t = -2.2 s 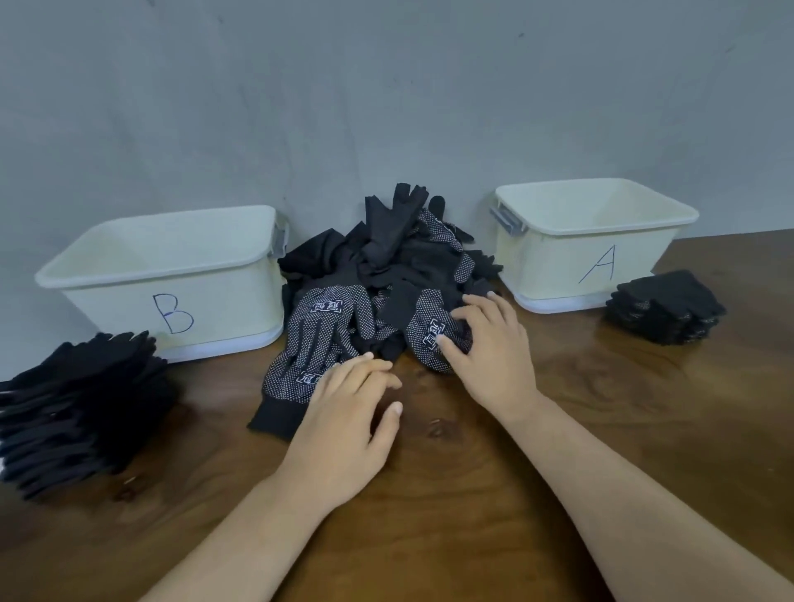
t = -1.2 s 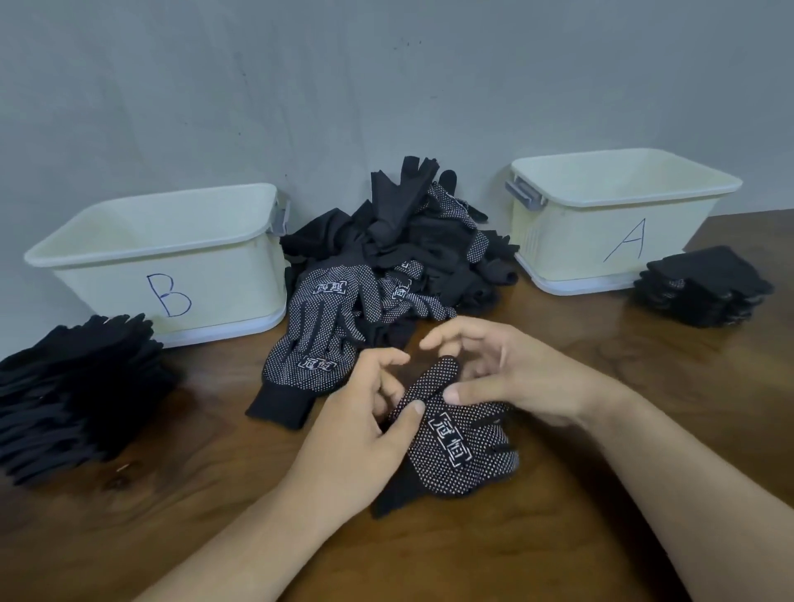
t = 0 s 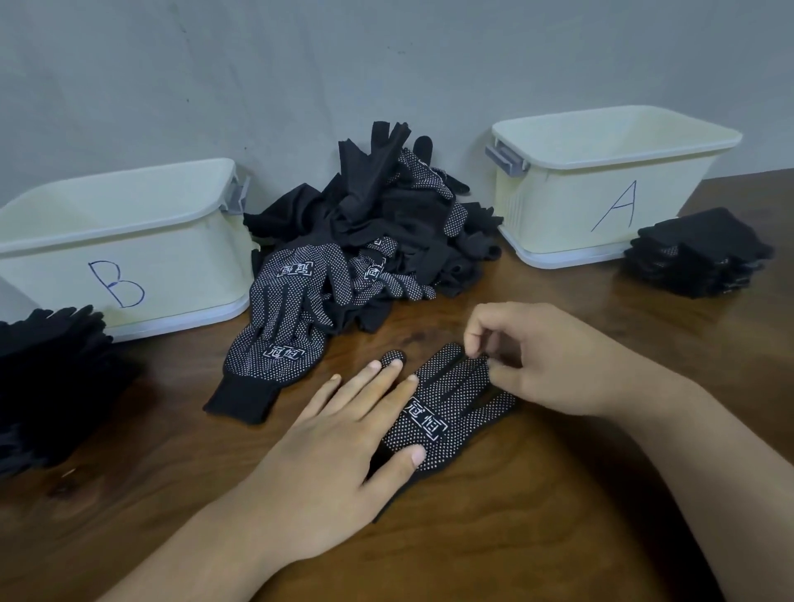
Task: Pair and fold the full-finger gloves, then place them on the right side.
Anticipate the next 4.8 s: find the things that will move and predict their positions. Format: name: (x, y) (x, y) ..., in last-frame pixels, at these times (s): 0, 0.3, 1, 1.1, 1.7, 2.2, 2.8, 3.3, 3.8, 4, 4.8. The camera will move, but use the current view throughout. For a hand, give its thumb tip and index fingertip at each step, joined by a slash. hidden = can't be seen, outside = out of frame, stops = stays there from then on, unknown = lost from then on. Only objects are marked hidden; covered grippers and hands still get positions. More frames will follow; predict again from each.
black glove with white grip dots: (428, 177) (428, 177) (428, 177) (428, 177) (428, 177) (428, 177) (428, 177) (428, 177) (428, 177) (425, 172) (405, 282)
left hand: (423, 446)/(420, 367) (427, 442)/(412, 359) (431, 449)/(411, 397) (425, 455)/(406, 368) (424, 474)/(386, 353) (329, 362)/(329, 343) (238, 352)/(234, 338) (274, 353)/(254, 334) (324, 348)/(313, 301) (326, 349)/(313, 302) (325, 363)/(317, 310)
right hand: (492, 370)/(477, 359) (459, 357)/(447, 353) (417, 403)/(389, 358) (414, 419)/(393, 357) (416, 445)/(388, 359) (429, 410)/(399, 361) (434, 392)/(404, 356) (431, 385)/(406, 346) (422, 239)/(427, 200) (419, 211)/(431, 180) (437, 237)/(433, 247)

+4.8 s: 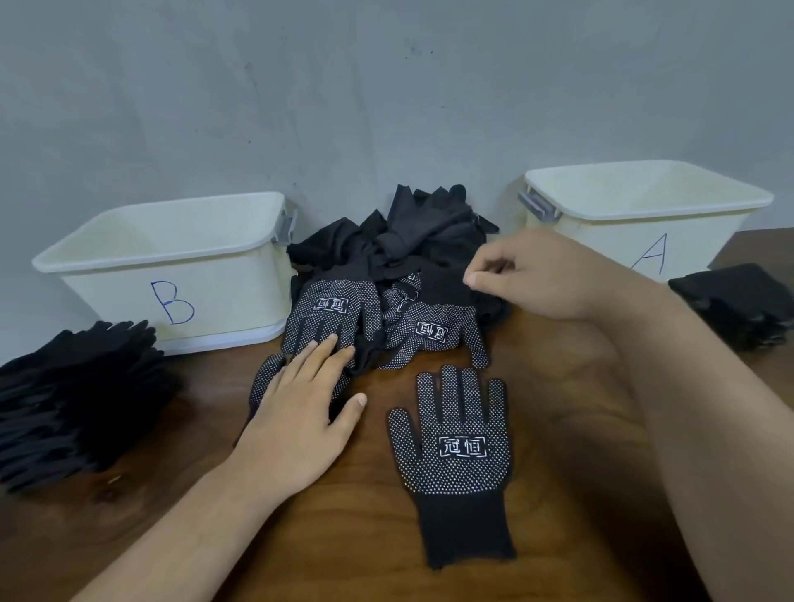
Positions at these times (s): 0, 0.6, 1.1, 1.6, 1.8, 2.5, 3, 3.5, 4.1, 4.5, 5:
black glove with white grip dots: hidden hidden hidden hidden hidden hidden hidden hidden (394, 324) (415, 250) (375, 313)
black glove with white grip dots: (438, 318) (436, 302) (446, 301) (422, 302) stops
black glove with white grip dots: (397, 304) (397, 304) (397, 304) (396, 309) (402, 290) (394, 329) (387, 312) (345, 246) (315, 299) stops
left hand: (360, 392)/(352, 339) (358, 395)/(351, 340) (358, 393)/(343, 338) (361, 387)/(342, 337) (358, 390)/(341, 336) (358, 390)/(341, 336) (360, 385)/(340, 334) (338, 378)/(301, 318) (342, 378)/(328, 318) (343, 376)/(320, 317) (342, 378)/(319, 318)
right hand: (473, 279)/(469, 287) (476, 264)/(468, 261) (455, 278)/(439, 271) (392, 293)/(400, 296) (404, 253)/(406, 260) (402, 283)/(396, 277) (377, 276)/(390, 273) (373, 206)/(371, 204) (404, 322)/(396, 316) (417, 201)/(411, 202) (429, 263)/(396, 274)

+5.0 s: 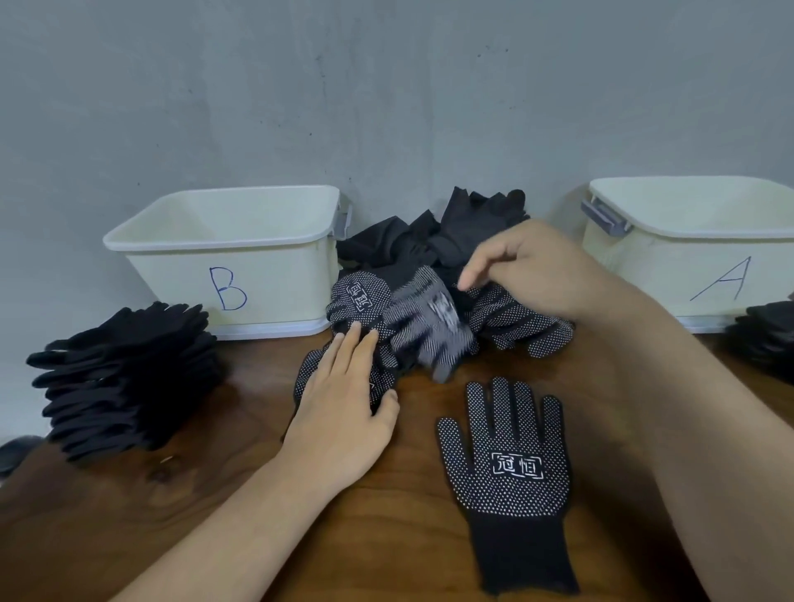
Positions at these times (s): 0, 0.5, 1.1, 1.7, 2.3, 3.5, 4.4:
black glove with white grip dots: (431, 317) (429, 359) (428, 331) (421, 300) (459, 329) (516, 351) (509, 440)
left hand: (391, 380)/(371, 317) (393, 380)/(376, 316) (399, 345)/(380, 306) (351, 271)/(372, 319) (434, 329)/(437, 321) (495, 464)/(479, 441) (458, 475)/(456, 420)
right hand: (490, 270)/(457, 278) (438, 343)/(412, 313) (424, 315)/(434, 304) (418, 232)/(427, 272) (485, 250)/(480, 288) (544, 304)/(533, 329) (526, 515)/(486, 469)

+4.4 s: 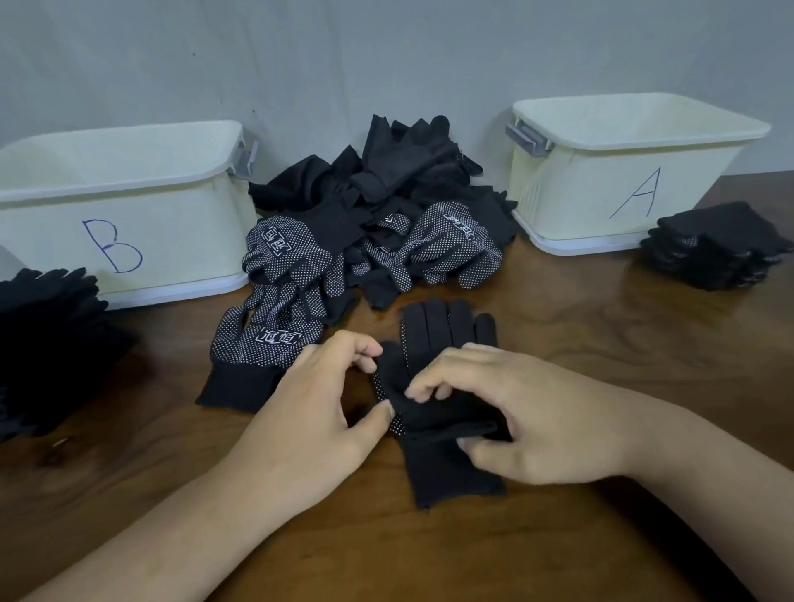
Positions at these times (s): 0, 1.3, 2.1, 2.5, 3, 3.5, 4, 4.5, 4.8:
black glove with white grip dots: (437, 366) (439, 370) (445, 402) (447, 406) (443, 407) (430, 403) (428, 406) (433, 397) (435, 391)
left hand: (389, 409)/(382, 355) (370, 399)/(393, 393) (437, 453)/(422, 407) (439, 460)/(423, 410) (372, 407)/(397, 395) (393, 432)/(406, 410) (396, 436)/(396, 436) (415, 439)/(413, 413) (397, 464)/(435, 417)
right hand: (456, 435)/(415, 398) (444, 421)/(409, 406) (436, 430)/(405, 364) (440, 354)/(412, 312) (460, 371)/(448, 364) (450, 462)/(454, 455) (456, 485)/(458, 467) (466, 497)/(465, 478) (469, 467)/(470, 453)

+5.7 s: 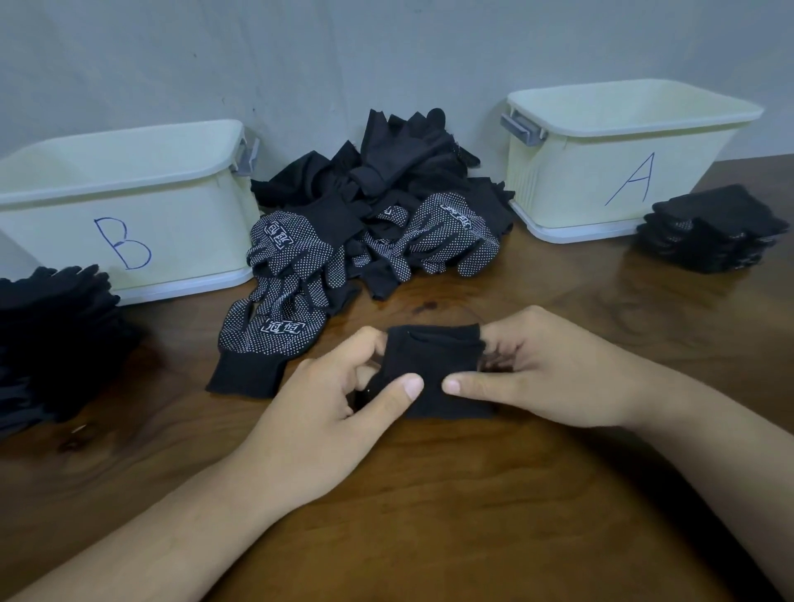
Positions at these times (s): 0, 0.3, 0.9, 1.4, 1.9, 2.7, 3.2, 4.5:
black glove with white grip dots: (432, 375) (428, 365) (431, 377) (437, 374) (423, 349) (430, 320) (546, 242) (740, 197)
black glove with white grip dots: (432, 367) (428, 358) (431, 374) (438, 372) (420, 345) (433, 312) (573, 229) (768, 184)
left hand: (416, 379)/(410, 372) (405, 371)/(398, 330) (405, 377)/(421, 348) (415, 388)/(409, 380) (393, 349)/(395, 338) (376, 320)/(392, 286) (494, 256)/(502, 215) (694, 179)/(708, 179)
right hand: (451, 381)/(460, 381) (442, 358)/(450, 368) (449, 362)/(421, 361) (425, 412)/(410, 364) (439, 339)/(429, 336) (452, 315)/(444, 260) (565, 236)/(567, 210) (783, 180)/(761, 170)

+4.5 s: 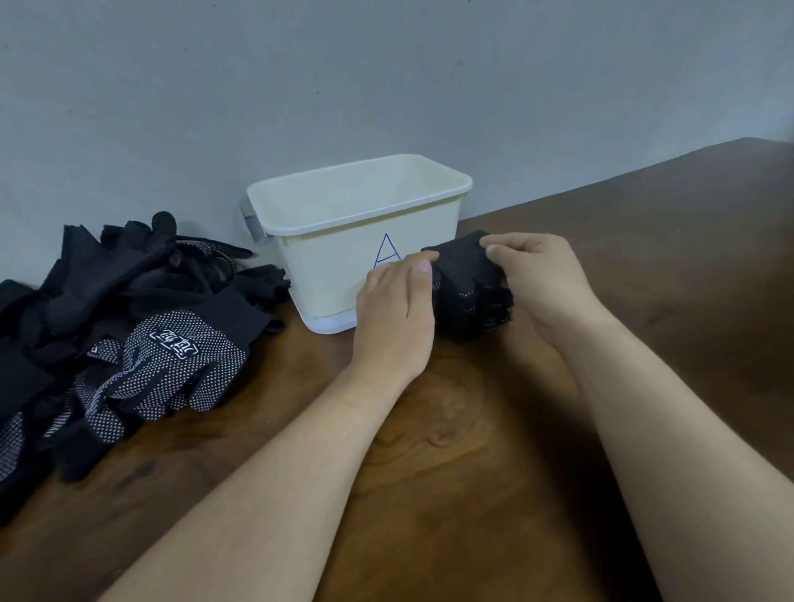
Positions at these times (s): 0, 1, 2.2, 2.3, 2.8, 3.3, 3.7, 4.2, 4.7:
black glove with white grip dots: (465, 261) (422, 286) (433, 281) stops
black glove with white grip dots: (180, 350) (180, 350) (165, 362) (148, 384) (97, 465) (96, 515) (78, 519) outside (133, 553)
left hand: (410, 261)/(435, 254) (375, 309)/(391, 297) outside/(55, 507) outside/(52, 510) (14, 550)/(66, 515) (64, 584)/outside outside outside/(53, 516) (63, 586)/(78, 586)
right hand: (497, 245)/(480, 237) (437, 273)/(422, 261) (231, 378)/(231, 372) (215, 403)/(218, 397) (115, 486)/(141, 461) (136, 520)/(38, 538) (109, 491)/(114, 401) (75, 545)/(12, 411) (214, 487)/(167, 510)

